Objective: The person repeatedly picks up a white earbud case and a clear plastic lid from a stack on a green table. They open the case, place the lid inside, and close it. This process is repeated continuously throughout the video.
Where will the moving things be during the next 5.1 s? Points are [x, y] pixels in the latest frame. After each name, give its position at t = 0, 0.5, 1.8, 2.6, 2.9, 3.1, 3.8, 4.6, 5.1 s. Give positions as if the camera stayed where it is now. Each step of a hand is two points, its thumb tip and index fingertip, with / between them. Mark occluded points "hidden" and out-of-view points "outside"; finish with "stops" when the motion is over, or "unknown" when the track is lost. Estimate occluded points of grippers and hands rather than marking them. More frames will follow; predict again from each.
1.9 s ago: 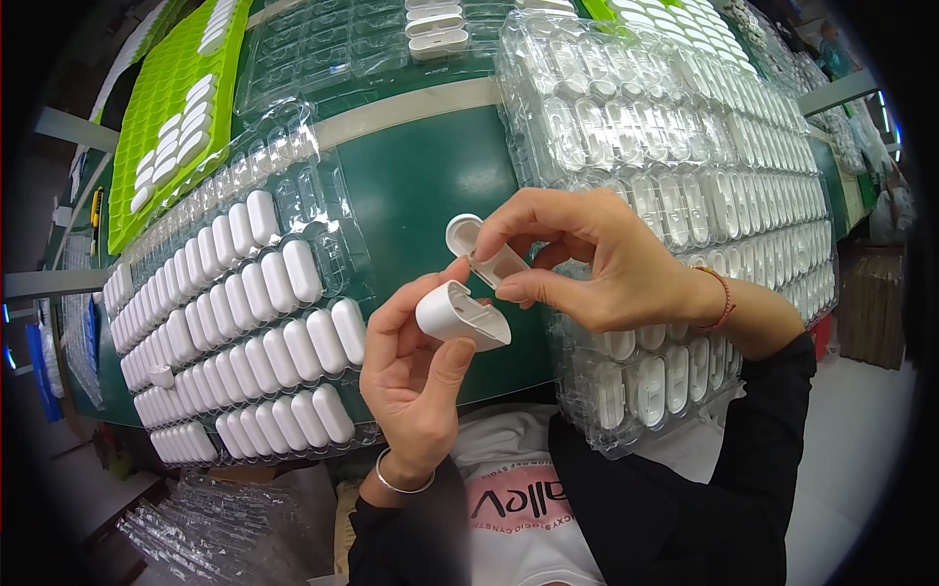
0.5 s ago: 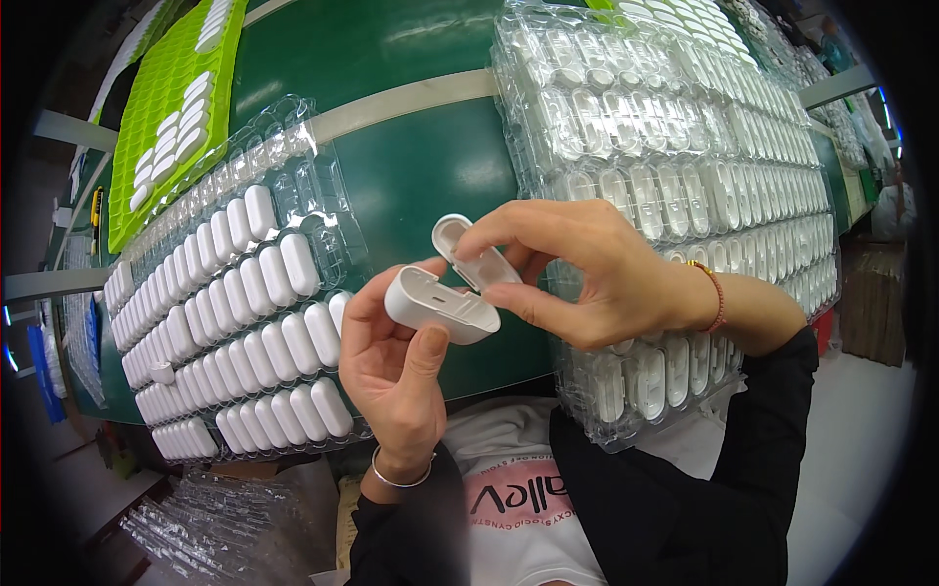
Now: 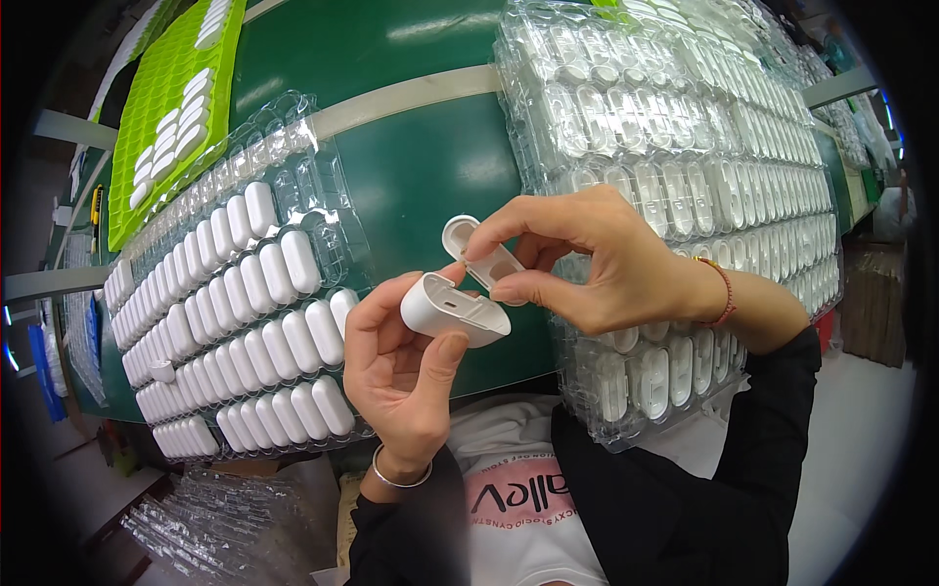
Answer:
white earbud case body: [453, 312] [446, 312] [454, 310] [458, 305] [470, 330] [461, 316] [467, 332] [468, 322] [459, 324]
white earbud case lid: [483, 253] [480, 263] [471, 257] [476, 252] [479, 276] [470, 261] [490, 279] [500, 271] [479, 267]
left hand: [455, 334]/[405, 275] [436, 333]/[399, 270] [457, 337]/[409, 281] [477, 327]/[421, 284] [479, 355]/[430, 305] [475, 343]/[428, 300] [501, 348]/[445, 313] [498, 339]/[445, 300] [457, 353]/[413, 287]
right hand: [505, 293]/[477, 256] [502, 285]/[478, 261] [502, 287]/[484, 274] [510, 292]/[497, 280] [516, 293]/[502, 296] [503, 295]/[477, 281] [500, 314]/[446, 276] [496, 305]/[473, 287] [498, 311]/[457, 264]

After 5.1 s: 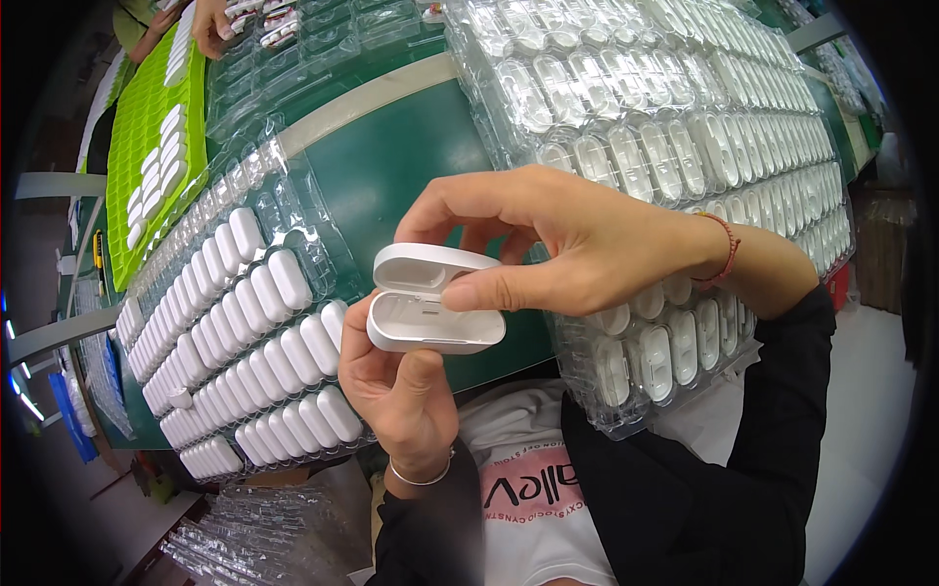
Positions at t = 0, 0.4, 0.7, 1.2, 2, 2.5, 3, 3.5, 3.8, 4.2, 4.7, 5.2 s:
white earbud case body: [434, 324] [436, 314] [427, 311] [371, 314] [240, 117] [234, 121] stops
white earbud case lid: [433, 268] [428, 265] [418, 262] [349, 269] [227, 107] stops
white earbud case body: [246, 234] [246, 234] [246, 234] [246, 234] [246, 234] [248, 228] [305, 364] [441, 366] [380, 341] [399, 332] [400, 333] [409, 324]
white earbud case lid: hidden hidden hidden hidden hidden hidden [708, 141] [487, 193] [416, 278] [423, 270] [421, 281] [417, 277]
left hand: [430, 355]/[386, 292] [425, 345]/[395, 282] [414, 340]/[380, 294] [385, 348]/[346, 310] [318, 393]/[303, 388] [256, 233]/[237, 218] [295, 379]/[260, 327] [442, 388]/[416, 301] [409, 357]/[353, 309] [426, 353]/[371, 300] [413, 357]/[370, 305] [422, 348]/[383, 294]
right hand: [456, 311]/[417, 266] [452, 288]/[414, 248] [455, 295]/[423, 229] [418, 305]/[392, 296] [252, 110]/[249, 109] outside/[592, 4] [707, 142]/[722, 148] [525, 250]/[494, 195] [450, 317]/[418, 278] [452, 307]/[421, 277] [453, 302]/[417, 286] [451, 303]/[426, 292]

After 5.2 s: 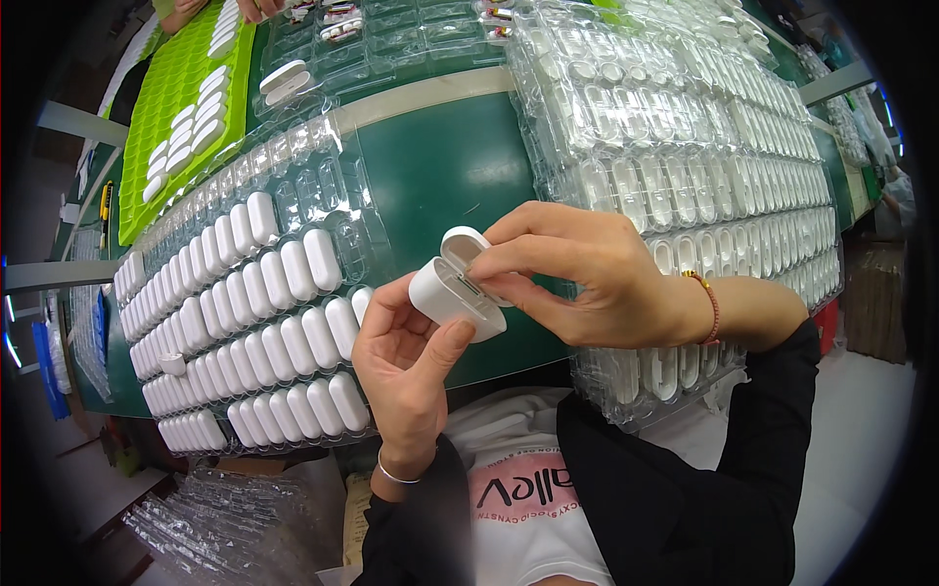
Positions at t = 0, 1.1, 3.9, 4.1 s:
white earbud case body: [455, 300] [452, 306] [289, 43] [293, 50]
white earbud case lid: [472, 256] [473, 258] [281, 30] [287, 36]
left hand: [465, 325]/[429, 272] [462, 329]/[423, 280] [324, 365]/[316, 354] [309, 370]/[299, 359]
right hand: [497, 286]/[482, 269] [497, 297]/[491, 282] [307, 46]/[299, 41] [304, 51]/[297, 45]

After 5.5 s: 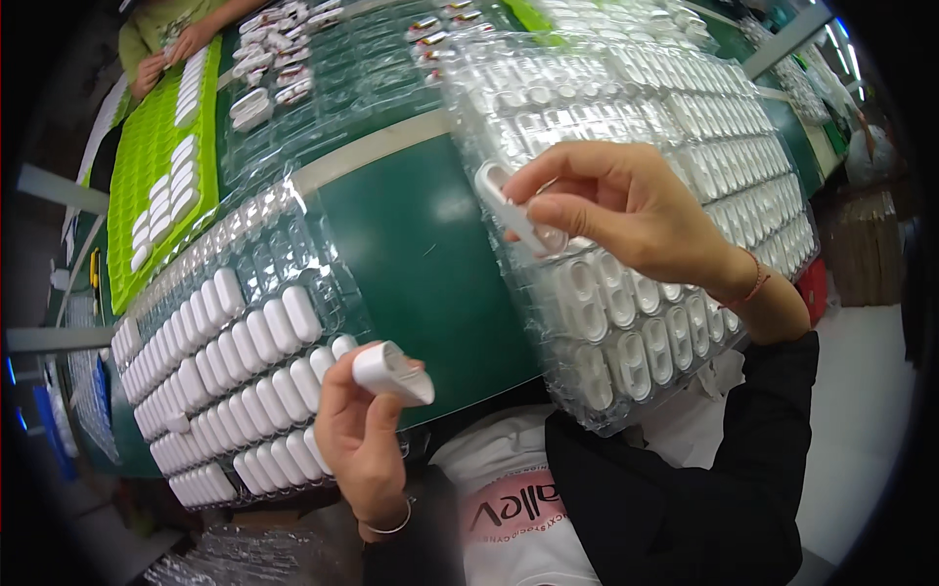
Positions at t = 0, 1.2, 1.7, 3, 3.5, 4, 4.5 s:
white earbud case body: [392, 374] [399, 347] [406, 337] [430, 357] [410, 360] [249, 229] [247, 129]
white earbud case lid: [516, 207] [425, 292] [426, 290] [430, 314] [409, 315] [243, 203] [243, 118]
left hand: [377, 394]/[361, 347] [407, 367]/[374, 324] [394, 360]/[379, 310] [423, 380]/[398, 319] [411, 380]/[382, 336] [332, 375]/[301, 340] [296, 390]/[286, 383]
right hand: [541, 214]/[524, 202] [455, 324]/[428, 292] [454, 309]/[425, 292] [471, 322]/[450, 321] [434, 337]/[406, 323] [285, 212]/[277, 207] [260, 125]/[260, 120]

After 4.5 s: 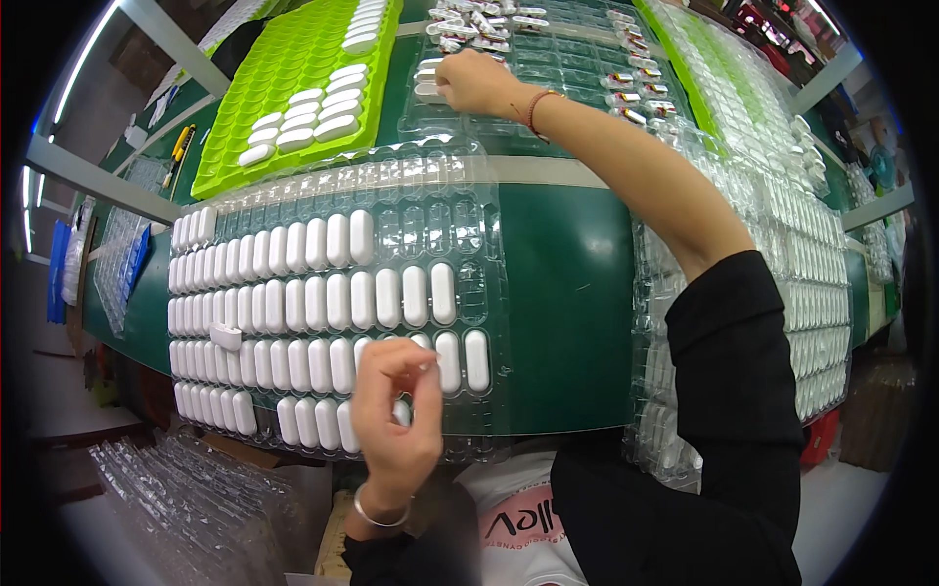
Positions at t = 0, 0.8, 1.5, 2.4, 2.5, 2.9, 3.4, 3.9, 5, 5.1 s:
white earbud case body: [361, 236] [428, 279] [568, 372] [569, 361] [571, 361] [571, 357] [567, 355] [561, 350] [570, 356] [571, 356]
white earbud case lid: hidden [787, 219] [658, 266] [605, 320] stops
left hand: [425, 367]/[425, 357] [403, 294]/[401, 247] [566, 392]/[550, 349] [567, 380]/[541, 331] [571, 380]/[545, 334] [575, 376]/[547, 328] [568, 372]/[536, 326] [550, 360]/[528, 318] [569, 372]/[544, 328] [570, 371]/[546, 329]
right hand: [442, 94]/[441, 90] [771, 208]/[773, 209] [670, 260]/[655, 255] [614, 350]/[605, 315] [614, 351]/[604, 315] [612, 345]/[601, 314] [610, 345]/[597, 315] [609, 348]/[595, 313] [612, 350]/[595, 327] [613, 347]/[598, 326]

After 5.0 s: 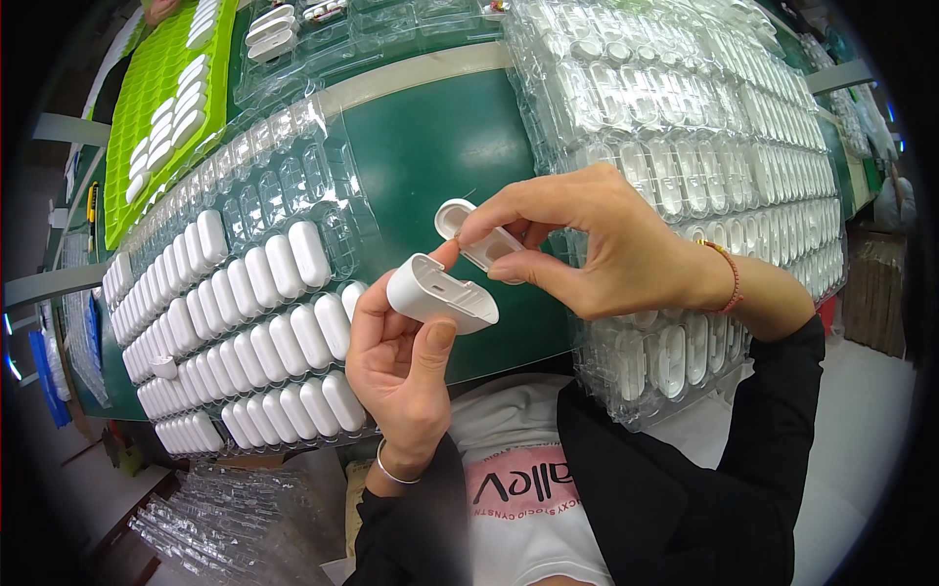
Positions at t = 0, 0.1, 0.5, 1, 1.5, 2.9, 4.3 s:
white earbud case body: [442, 294] [444, 294] [450, 299] [445, 290] [454, 287] [258, 79] [266, 46]
white earbud case lid: [478, 239] [479, 238] [482, 236] [473, 245] [472, 241] [251, 68] [262, 31]
white earbud case body: [213, 236] [213, 236] [213, 236] [213, 236] [213, 236] [213, 236] [385, 329]
left hand: [442, 317]/[412, 263] [445, 314]/[415, 263] [447, 316]/[422, 263] [426, 310]/[416, 257] [449, 305]/[427, 260] [356, 365]/[338, 346] [396, 345]/[367, 310]
right hand: [507, 272]/[466, 248] [507, 269]/[470, 247] [508, 267]/[472, 243] [499, 268]/[473, 243] [495, 269]/[480, 251] [283, 70]/[274, 63] [680, 17]/[688, 28]

